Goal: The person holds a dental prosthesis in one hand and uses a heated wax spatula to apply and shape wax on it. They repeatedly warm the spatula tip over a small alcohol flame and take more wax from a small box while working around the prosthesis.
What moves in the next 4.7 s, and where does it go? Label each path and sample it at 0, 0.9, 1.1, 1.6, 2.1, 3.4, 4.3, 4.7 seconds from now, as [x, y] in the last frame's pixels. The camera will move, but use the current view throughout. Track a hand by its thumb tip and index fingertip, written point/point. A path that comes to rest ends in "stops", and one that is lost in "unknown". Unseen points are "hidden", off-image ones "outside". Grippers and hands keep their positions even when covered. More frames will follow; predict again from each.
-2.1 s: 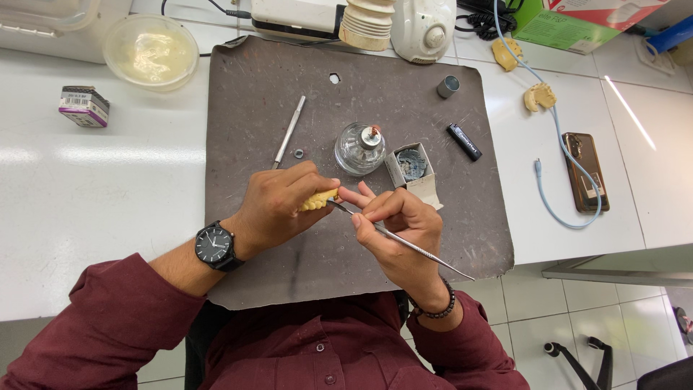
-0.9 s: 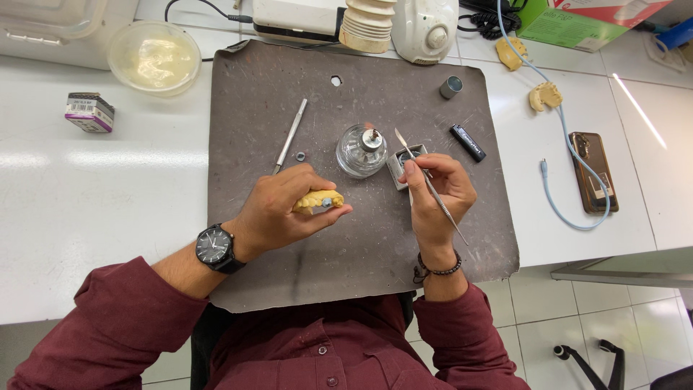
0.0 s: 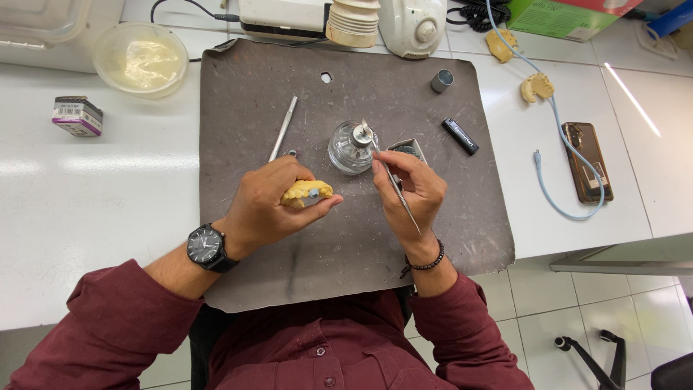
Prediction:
metal wax spatula: [392, 180] [391, 180] [392, 180] [471, 159] [462, 155] [387, 232] [383, 236] [381, 235]
left hand: [336, 204]/[312, 188] [337, 209]/[316, 190] [337, 208]/[316, 190] [337, 209]/[316, 191] [336, 208]/[317, 189] [332, 193]/[322, 175] stops
right hand: [375, 162]/[380, 153] [375, 163]/[380, 154] [377, 163]/[383, 154] [436, 150]/[442, 148] [428, 150]/[441, 155] [350, 205]/[364, 211] [347, 207]/[363, 212] [341, 208]/[355, 211]

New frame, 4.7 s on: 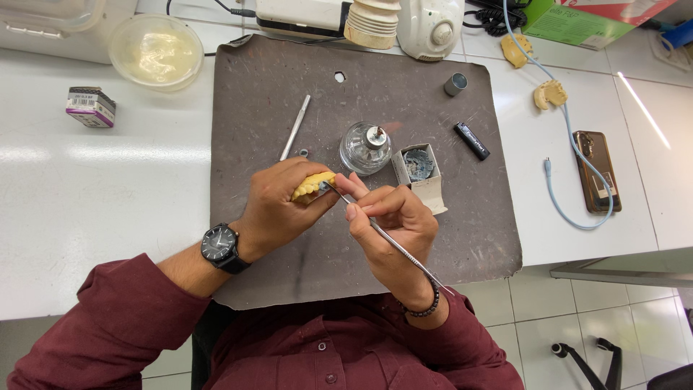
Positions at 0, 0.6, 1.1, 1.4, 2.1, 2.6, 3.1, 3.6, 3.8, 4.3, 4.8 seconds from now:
yellow dental model with blue wax: [313, 184] [319, 184] [313, 165] [313, 163] [313, 163] [313, 165] [314, 165] [319, 173] [314, 168] [315, 172] [316, 174]
metal wax spatula: [390, 238] [411, 234] [415, 185] [411, 182] [457, 171] [474, 163] [474, 161] [418, 194] [401, 194] [399, 200] [397, 200]
left hand: [343, 194]/[331, 174] [346, 195]/[333, 174] [339, 179]/[333, 166] [336, 175]/[337, 163] [336, 176]/[335, 165] [334, 176]/[334, 165] [335, 177]/[335, 165] [335, 183]/[333, 168] stops
right hand: [351, 209]/[366, 213] [375, 197]/[389, 203] [397, 163]/[404, 158] [394, 162]/[399, 156] [430, 156]/[439, 147] [441, 160]/[451, 162] [444, 159]/[453, 162] [371, 186]/[385, 184] [353, 182]/[368, 182] stops

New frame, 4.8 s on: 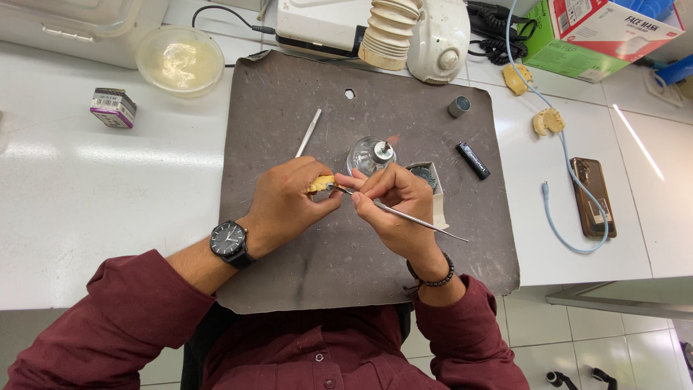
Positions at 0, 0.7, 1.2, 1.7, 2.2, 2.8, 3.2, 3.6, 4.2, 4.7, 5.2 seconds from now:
yellow dental model with blue wax: [322, 184] [320, 185] [320, 185] [316, 177] [310, 164] [315, 171] stops
metal wax spatula: [400, 213] [398, 214] [398, 214] [453, 192] [428, 192] [421, 191] [470, 169] [479, 169] [473, 170] [517, 175] [436, 187]
left hand: [340, 195]/[331, 182] [338, 194]/[330, 183] [341, 195]/[330, 184] [344, 191]/[329, 181] [337, 174]/[331, 170] [340, 182]/[336, 174] stops
right hand: [356, 195]/[372, 199] [355, 194]/[369, 198] [355, 194]/[369, 197] [423, 171]/[436, 168] [410, 171]/[418, 168] [402, 171]/[409, 166] [443, 167]/[446, 156] [443, 167]/[453, 169] [437, 167]/[451, 175] [465, 164]/[476, 166] [413, 169]/[418, 168]

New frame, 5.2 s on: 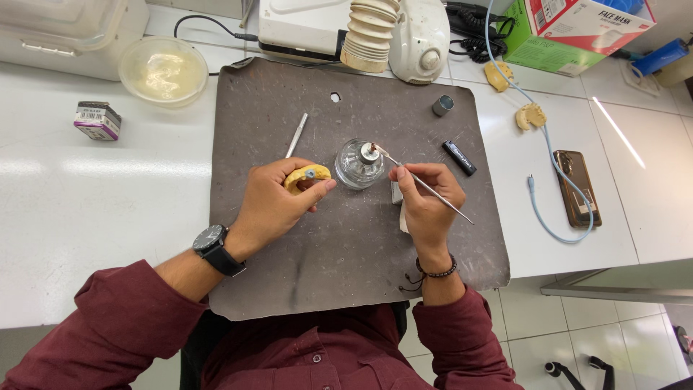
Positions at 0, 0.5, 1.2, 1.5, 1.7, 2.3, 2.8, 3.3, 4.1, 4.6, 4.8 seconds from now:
yellow dental model with blue wax: [307, 174] [309, 175] [307, 177] [309, 177] [309, 176] [313, 183] [323, 197] [323, 198] [323, 192] [317, 187] [316, 187]
metal wax spatula: [424, 185] [426, 183] [466, 176] [466, 170] [467, 169] [434, 214] [404, 235] [400, 238] [427, 216] [410, 196] [409, 195]
left hand: [331, 185]/[326, 177] [333, 187]/[328, 178] [331, 189]/[326, 179] [332, 189]/[328, 180] [332, 188]/[328, 179] [336, 195]/[331, 185] [342, 210]/[337, 188] [341, 210]/[337, 189] [343, 205]/[337, 189] [338, 200]/[331, 187] [338, 200]/[332, 187]
right hand: [401, 168]/[406, 168] [405, 170]/[411, 169] [433, 177]/[443, 179] [434, 173]/[444, 176] [433, 173]/[446, 177] [402, 202]/[407, 198] [368, 212]/[377, 220] [361, 214]/[370, 221] [395, 187]/[406, 189] [394, 178]/[399, 174] [393, 176]/[397, 171]

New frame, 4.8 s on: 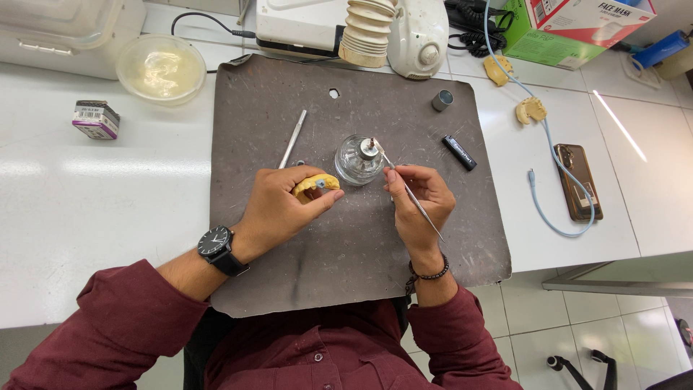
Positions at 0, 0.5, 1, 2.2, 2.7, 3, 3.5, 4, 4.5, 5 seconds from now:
yellow dental model with blue wax: [316, 184] [317, 183] [318, 186] [319, 185] [325, 199] stops
metal wax spatula: [409, 191] [407, 191] [477, 165] [496, 162] [405, 226] [403, 234] [400, 243] [397, 241] stops
left hand: [338, 197]/[332, 184] [340, 198]/[336, 187] [340, 198]/[333, 185] [341, 198]/[335, 185] [343, 207]/[340, 190] stops
right hand: [394, 172]/[397, 167] [391, 171]/[396, 167] [449, 165]/[451, 158] [464, 164]/[472, 162] [367, 208]/[370, 204] [368, 210]/[381, 221] [359, 218]/[372, 225] [357, 215]/[368, 222] stops

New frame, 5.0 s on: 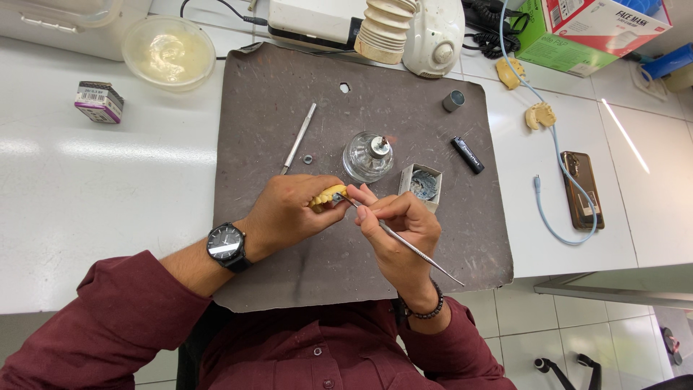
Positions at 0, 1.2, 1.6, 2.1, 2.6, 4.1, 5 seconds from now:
yellow dental model with blue wax: [329, 195] [323, 181] [318, 176] [318, 179] stops
metal wax spatula: [401, 239] [447, 200] [422, 202] [410, 194] [408, 191] [409, 194] [470, 163]
left hand: [347, 208]/[344, 191] [346, 195]/[342, 180] [341, 189]/[334, 174] stops
right hand: [363, 210]/[374, 218] [425, 171]/[436, 175] [411, 180]/[413, 176] [395, 176]/[400, 172] [394, 175]/[399, 167] [393, 176]/[399, 167] [450, 167]/[455, 164]

